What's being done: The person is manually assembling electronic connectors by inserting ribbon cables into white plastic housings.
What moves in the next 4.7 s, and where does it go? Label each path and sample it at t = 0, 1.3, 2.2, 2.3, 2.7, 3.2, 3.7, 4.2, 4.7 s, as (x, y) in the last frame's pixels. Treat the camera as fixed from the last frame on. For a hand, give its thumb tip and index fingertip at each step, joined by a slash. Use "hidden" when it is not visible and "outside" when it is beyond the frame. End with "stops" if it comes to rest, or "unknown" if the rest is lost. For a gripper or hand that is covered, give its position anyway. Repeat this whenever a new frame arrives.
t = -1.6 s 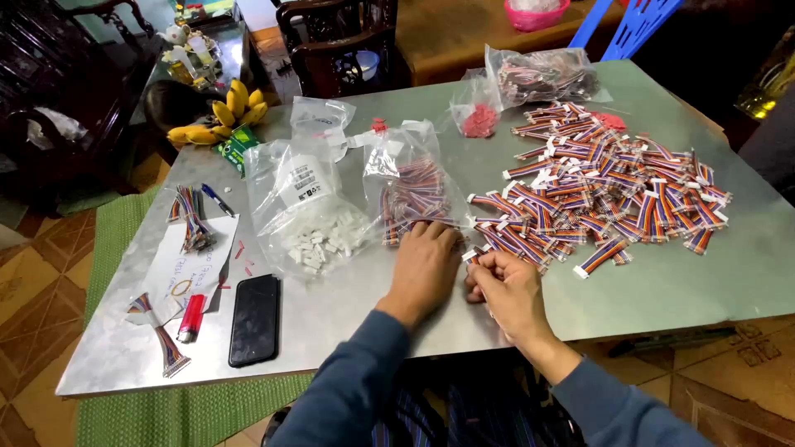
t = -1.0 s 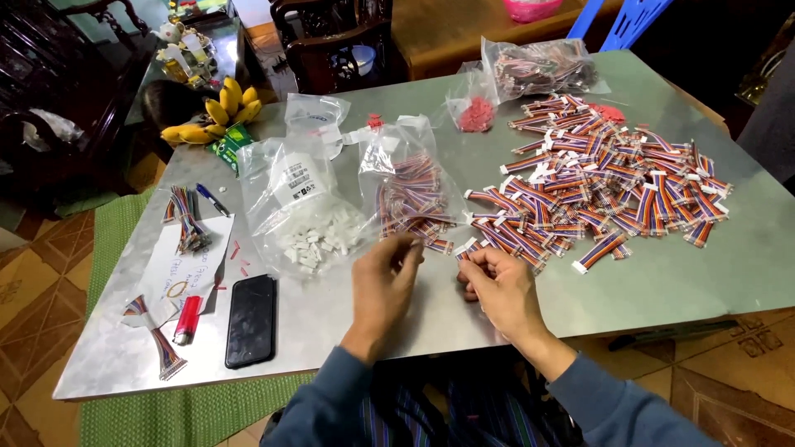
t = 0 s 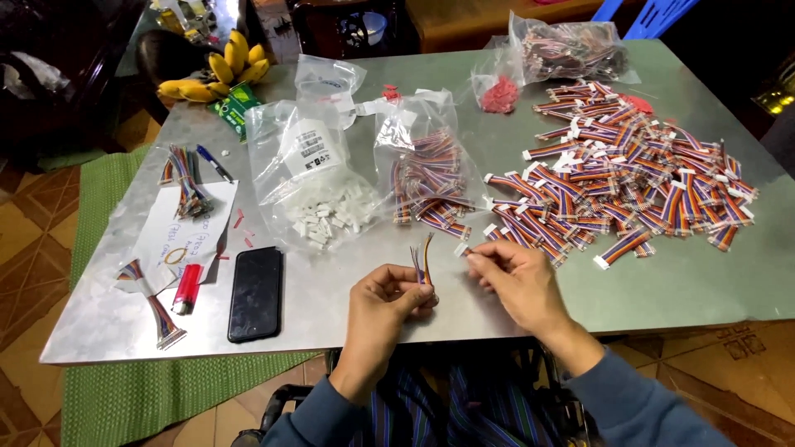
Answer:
ribbon cable with white connector: (476, 258) (497, 254) stops
multicolored ribbon cable: (424, 271) (461, 283) (446, 275) (450, 274) (459, 287) (444, 319) (455, 330) (439, 294) (434, 289)
left hand: (431, 285)/(423, 283) (463, 310)/(459, 302) (445, 294)/(446, 313) (449, 300)/(447, 319) (455, 314)/(453, 323) (440, 292)/(437, 292) (448, 293)/(439, 303) (432, 282)/(424, 294) (426, 278)/(416, 298)
right hand: (472, 260)/(466, 258) (455, 268)/(462, 284) (436, 289)/(441, 300) (438, 287)/(444, 297) (445, 281)/(459, 302) (438, 304)/(453, 317) (439, 307)/(465, 319) (430, 295)/(439, 310) (425, 292)/(421, 300)

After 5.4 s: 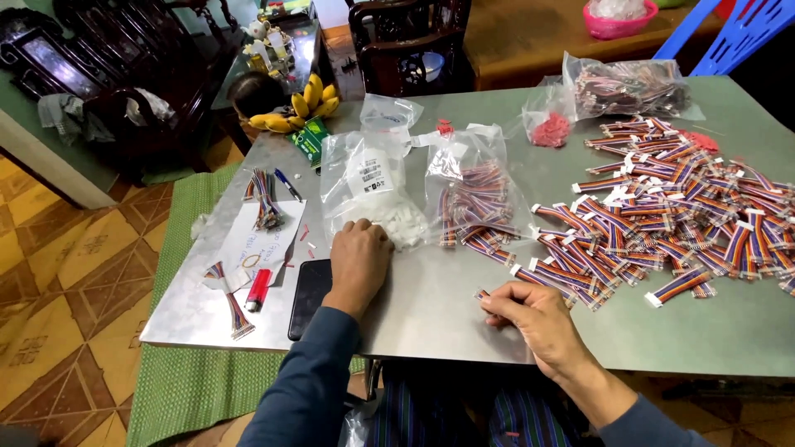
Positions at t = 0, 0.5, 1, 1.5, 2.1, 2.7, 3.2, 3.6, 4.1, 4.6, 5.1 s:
multicolored ribbon cable: (489, 302) (496, 303) (503, 304) (502, 307) (506, 312) (501, 318) (503, 319) (511, 316) (502, 313) stops
small white plastic housing: hidden hidden (475, 293) (477, 298) (480, 301) (485, 308) (490, 313) (482, 308) stops
left hand: (383, 242)/(382, 246) (455, 289)/(459, 282) (472, 295)/(477, 289) (473, 297)/(482, 287) (476, 301)/(484, 292) (483, 310)/(487, 299) (486, 316)/(489, 301) (481, 315)/(485, 301) stops
right hand: (484, 301)/(482, 306) (488, 305)/(488, 310) (491, 304)/(484, 306) (488, 307)/(482, 310) (490, 308)/(486, 315) (496, 317)/(495, 331) (494, 321)/(497, 327) (494, 307)/(491, 322) (494, 315)/(493, 322) (490, 317)/(488, 318) (488, 311)/(486, 315)

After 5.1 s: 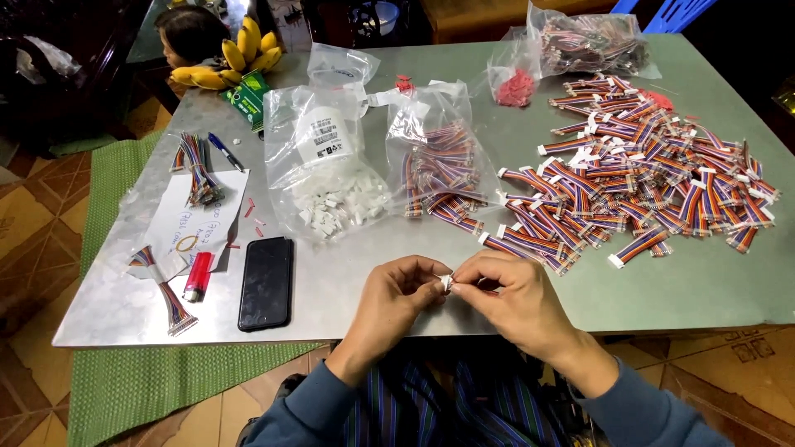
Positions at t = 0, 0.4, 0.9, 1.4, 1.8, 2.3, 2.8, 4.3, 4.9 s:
left hand: (444, 287)/(450, 273) (447, 285)/(452, 271) (446, 286)/(450, 272) (445, 287)/(449, 273) (445, 286)/(449, 272) (441, 286)/(445, 272) (441, 285)/(446, 274) (437, 265)/(435, 292) (443, 269)/(441, 291)

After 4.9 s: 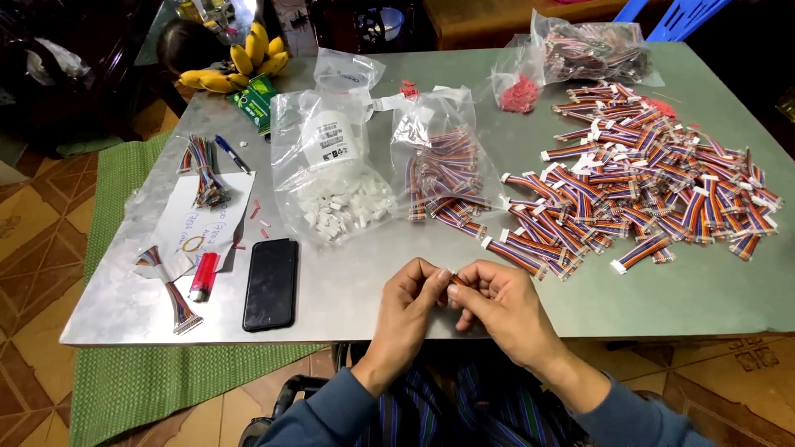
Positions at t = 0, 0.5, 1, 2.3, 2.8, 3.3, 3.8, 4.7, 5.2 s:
multicolored ribbon cable: (462, 286) (461, 285) (474, 310) (472, 311) (476, 312) (462, 294) (472, 311) (471, 315) (469, 304)
left hand: (446, 271)/(444, 292) (444, 264)/(442, 287) (446, 267)/(440, 290) (454, 284)/(459, 275) (455, 285)/(461, 276) (447, 270)/(447, 285) (457, 291)/(456, 267) (454, 294)/(459, 266) (454, 276)/(456, 267)
right hand: (450, 287)/(453, 299) (450, 288)/(452, 299) (448, 286)/(455, 304) (458, 291)/(461, 298) (462, 288)/(467, 302) (454, 295)/(458, 311) stops

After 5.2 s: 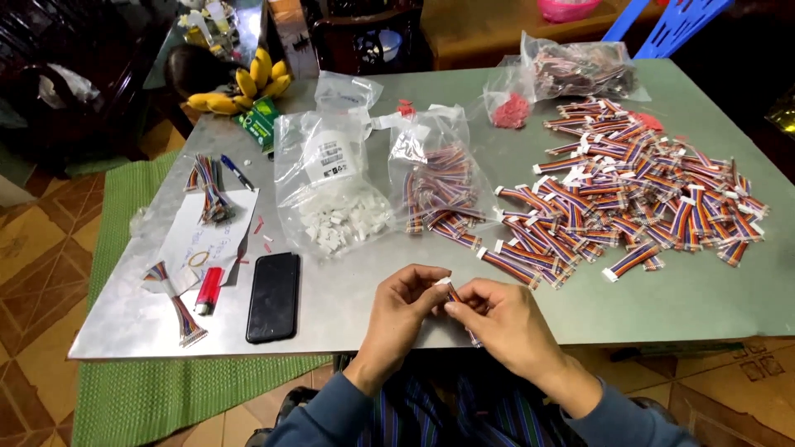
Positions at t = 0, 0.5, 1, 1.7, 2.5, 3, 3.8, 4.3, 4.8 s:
multicolored ribbon cable: (462, 312) (501, 283) (521, 262) (522, 252) stops
multicolored ribbon cable: (456, 235) (455, 232) (421, 250) (445, 278) (465, 298) (463, 337) (468, 294) stops
small white plastic housing: (443, 283) (484, 250) (505, 237) (501, 231) stops
left hand: (448, 285)/(450, 276) (464, 262)/(474, 222) (416, 275)/(411, 261) (447, 300)/(426, 277) (465, 324)/(454, 281) (457, 303)/(450, 308) (344, 241)/(348, 230) (360, 235)/(358, 232) (393, 270)/(393, 264)
right hand: (447, 307)/(448, 313) (484, 278)/(491, 283) (511, 259)/(513, 263) (439, 297)/(437, 298) (456, 287)/(475, 303) (448, 317)/(458, 327) (454, 280)/(451, 291) stops

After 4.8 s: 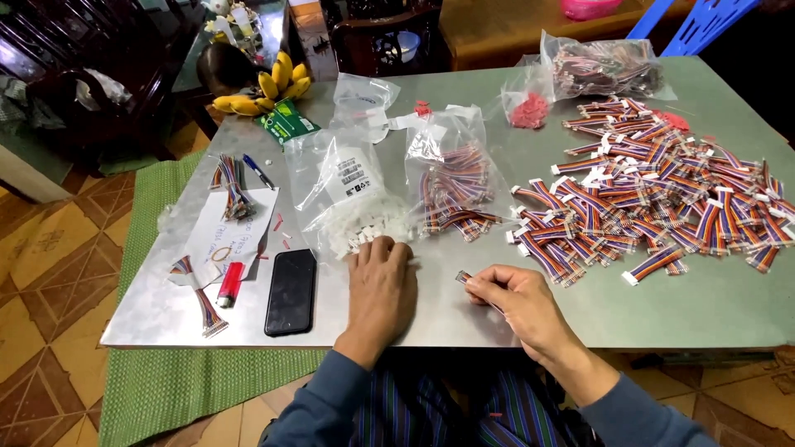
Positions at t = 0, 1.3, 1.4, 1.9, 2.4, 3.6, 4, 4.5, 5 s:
small white plastic housing: hidden (460, 275) (461, 276) (464, 281) (464, 283) (470, 290) stops
left hand: (409, 270)/(408, 264) (457, 277)/(461, 266) (458, 277)/(463, 266) (461, 281)/(468, 271) (461, 282)/(467, 275) (468, 292)/(469, 282) stops
right hand: (468, 283)/(466, 290) (478, 284)/(471, 292) (477, 284)/(469, 292) (476, 285)/(470, 294) (477, 286)/(478, 299) (484, 298)/(485, 312) (484, 299)/(484, 307) (483, 301)/(484, 311) (478, 302)/(478, 307)

